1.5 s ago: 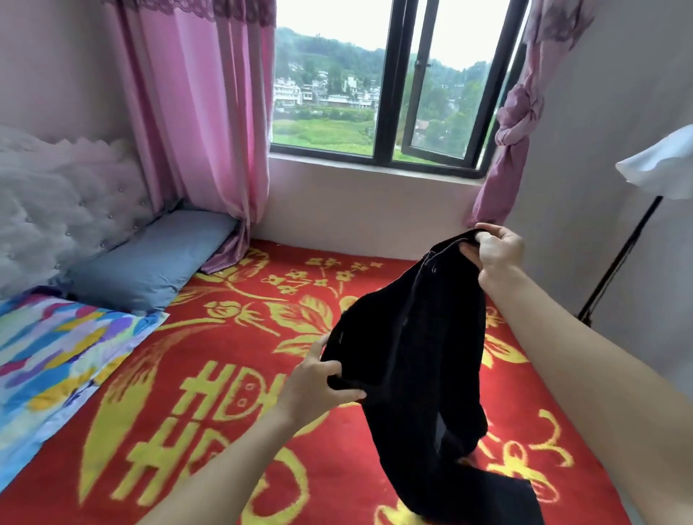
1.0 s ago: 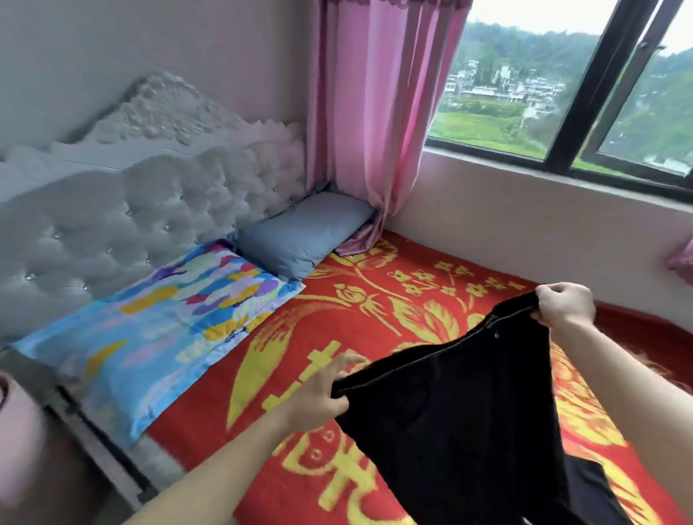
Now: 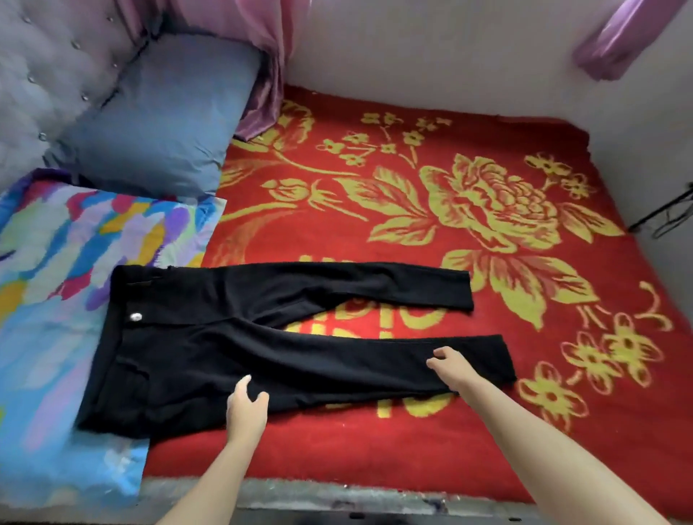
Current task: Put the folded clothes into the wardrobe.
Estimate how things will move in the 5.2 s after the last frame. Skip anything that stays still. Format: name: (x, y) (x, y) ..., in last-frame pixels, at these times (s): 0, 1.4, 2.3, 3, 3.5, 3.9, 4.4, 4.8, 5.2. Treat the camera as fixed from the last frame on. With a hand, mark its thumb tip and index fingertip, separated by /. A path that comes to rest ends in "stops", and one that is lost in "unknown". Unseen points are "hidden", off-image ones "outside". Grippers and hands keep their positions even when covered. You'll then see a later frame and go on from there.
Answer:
black trousers: (254, 341) (340, 348) (315, 340) (322, 330) (316, 338) (315, 349) stops
left hand: (261, 396)/(249, 378) (398, 402)/(387, 379) (343, 324)/(333, 298) (365, 315)/(356, 314) (303, 277)/(298, 261) (306, 313)/(291, 292) (246, 348)/(220, 336) (204, 357)/(184, 352) (196, 330)/(183, 329)
right hand: (427, 361)/(433, 353) (529, 367)/(546, 364) (459, 302)/(467, 312) (473, 288)/(479, 277) (461, 268)/(461, 264) (394, 298)/(392, 285) (351, 320)/(358, 318) (317, 346)/(321, 336) (282, 356)/(292, 342)

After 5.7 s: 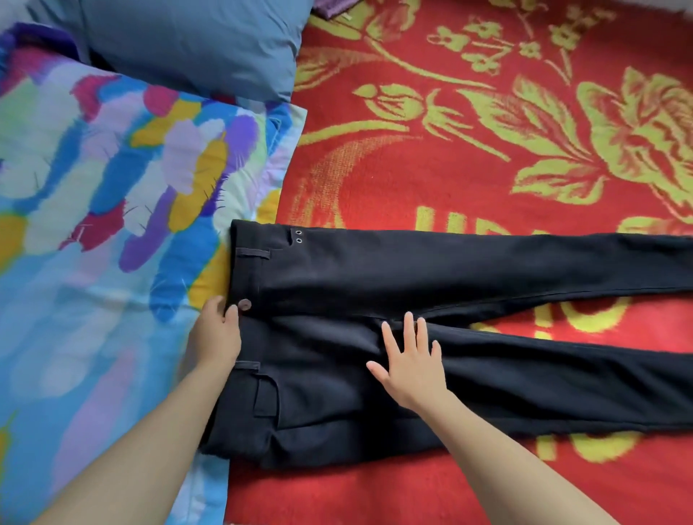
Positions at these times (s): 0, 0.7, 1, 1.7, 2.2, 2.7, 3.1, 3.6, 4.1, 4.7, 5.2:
black trousers: (433, 330) (437, 345) (436, 357) (419, 353) (470, 343) (482, 289) (456, 288) (420, 287) (408, 277) (425, 278) (448, 280)
left hand: (236, 301)/(226, 297) (233, 422)/(202, 377) (211, 451)/(190, 397) (375, 520)/(374, 453) (343, 436)/(351, 418) (404, 266)/(390, 243) (283, 334)/(259, 310) (236, 311)/(187, 293) (230, 229)/(220, 218) (362, 273)/(354, 234) (405, 288)/(387, 260)
right hand: (368, 352)/(387, 316) (429, 499)/(418, 416) (439, 463)/(428, 460) (626, 489)/(588, 429) outside/(685, 392) (649, 261)/(645, 239) (511, 330)/(497, 315) (341, 295)/(328, 253) (363, 242)/(376, 202) (473, 266)/(475, 246) (514, 240)/(517, 234)

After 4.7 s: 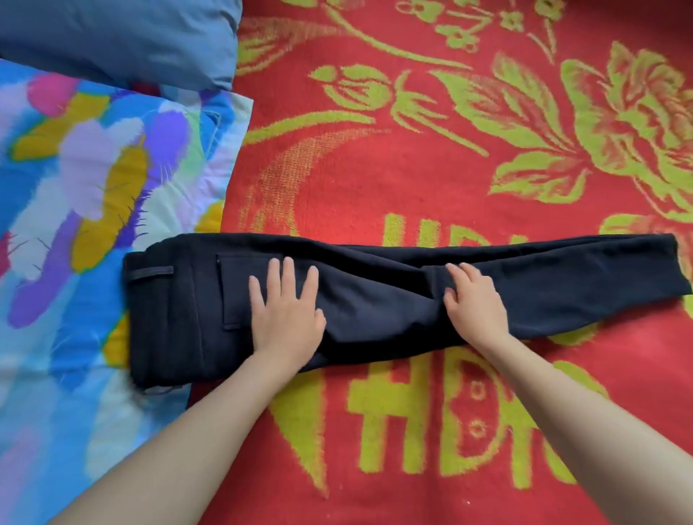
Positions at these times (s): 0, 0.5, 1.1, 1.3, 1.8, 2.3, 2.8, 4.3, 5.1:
black trousers: (395, 303) (421, 300) (448, 294) (457, 291) (473, 284) (479, 280) (466, 288) (400, 298) (394, 296)
left hand: (322, 303)/(312, 258) (372, 315)/(353, 282) (539, 305)/(529, 271) (537, 305)/(522, 271) (543, 293)/(521, 275) (546, 296)/(524, 273) (542, 309)/(514, 273) (494, 323)/(473, 300) (444, 319)/(456, 312)
right hand: (448, 286)/(450, 261) (493, 250)/(495, 242) (652, 280)/(671, 264) (658, 276)/(688, 267) (689, 263)/outside (681, 245)/outside (577, 282)/(572, 259) (524, 328)/(527, 276) (487, 328)/(476, 305)

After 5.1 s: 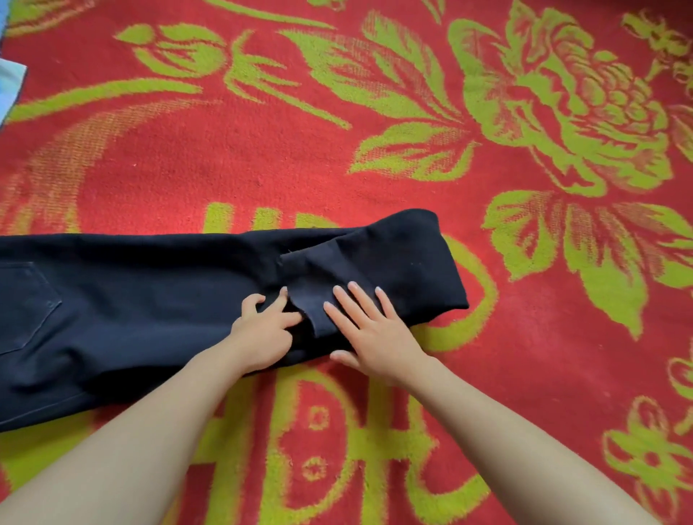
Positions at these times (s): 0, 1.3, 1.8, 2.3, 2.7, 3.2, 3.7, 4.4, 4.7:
black trousers: (211, 303) (141, 314) (82, 321) (39, 318) outside outside outside hidden hidden
left hand: (281, 327)/(308, 317) (207, 298)/(234, 296) (86, 338)/(91, 299) (53, 372)/(85, 336) outside outside outside unknown
right hand: (333, 336)/(333, 306) (331, 242)/(347, 219) (265, 314)/(310, 283) (50, 267)/(58, 241) outside (4, 377)/outside (45, 355)/outside unknown

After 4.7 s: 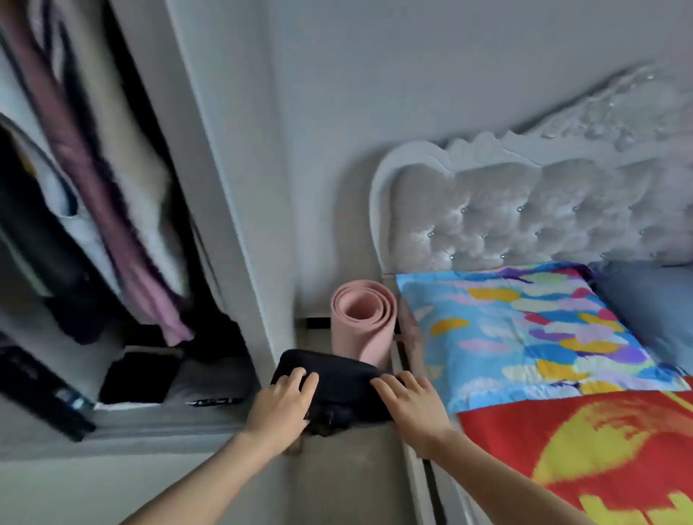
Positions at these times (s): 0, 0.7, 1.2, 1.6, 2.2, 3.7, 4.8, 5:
black trousers: (338, 390) outside (40, 428) (119, 362) (183, 376) outside hidden hidden
grey wood-grain sliding wardrobe door: (27, 395) (27, 395) (27, 395) (27, 395) (27, 395) (27, 395) outside outside
right hand: (403, 443)/(379, 389) outside/(2, 488) (73, 445)/(73, 413) (141, 373)/(137, 359) (193, 400)/(194, 380) outside outside outside

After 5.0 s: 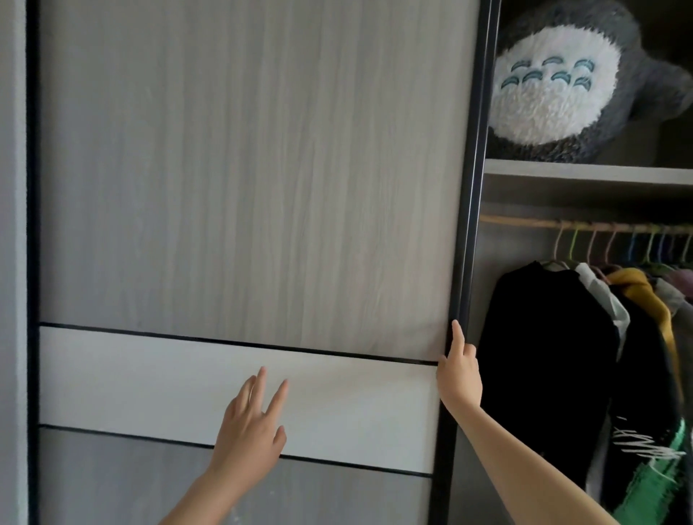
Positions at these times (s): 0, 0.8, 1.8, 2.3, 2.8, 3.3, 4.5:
grey wood-grain sliding wardrobe door: (249, 276) (250, 291) (271, 302) (355, 286) (444, 285) (524, 295) (548, 298)
left hand: (277, 426)/(281, 384) (321, 453)/(334, 389) (288, 438)/(307, 379) (361, 418)/(371, 364) (429, 446)/(465, 370) (556, 461)/(592, 381) (631, 434)/(649, 379)
right hand: (448, 357)/(459, 321) (449, 362)/(457, 319) (478, 365)/(486, 325) (562, 373)/(572, 333) (687, 388)/outside outside outside

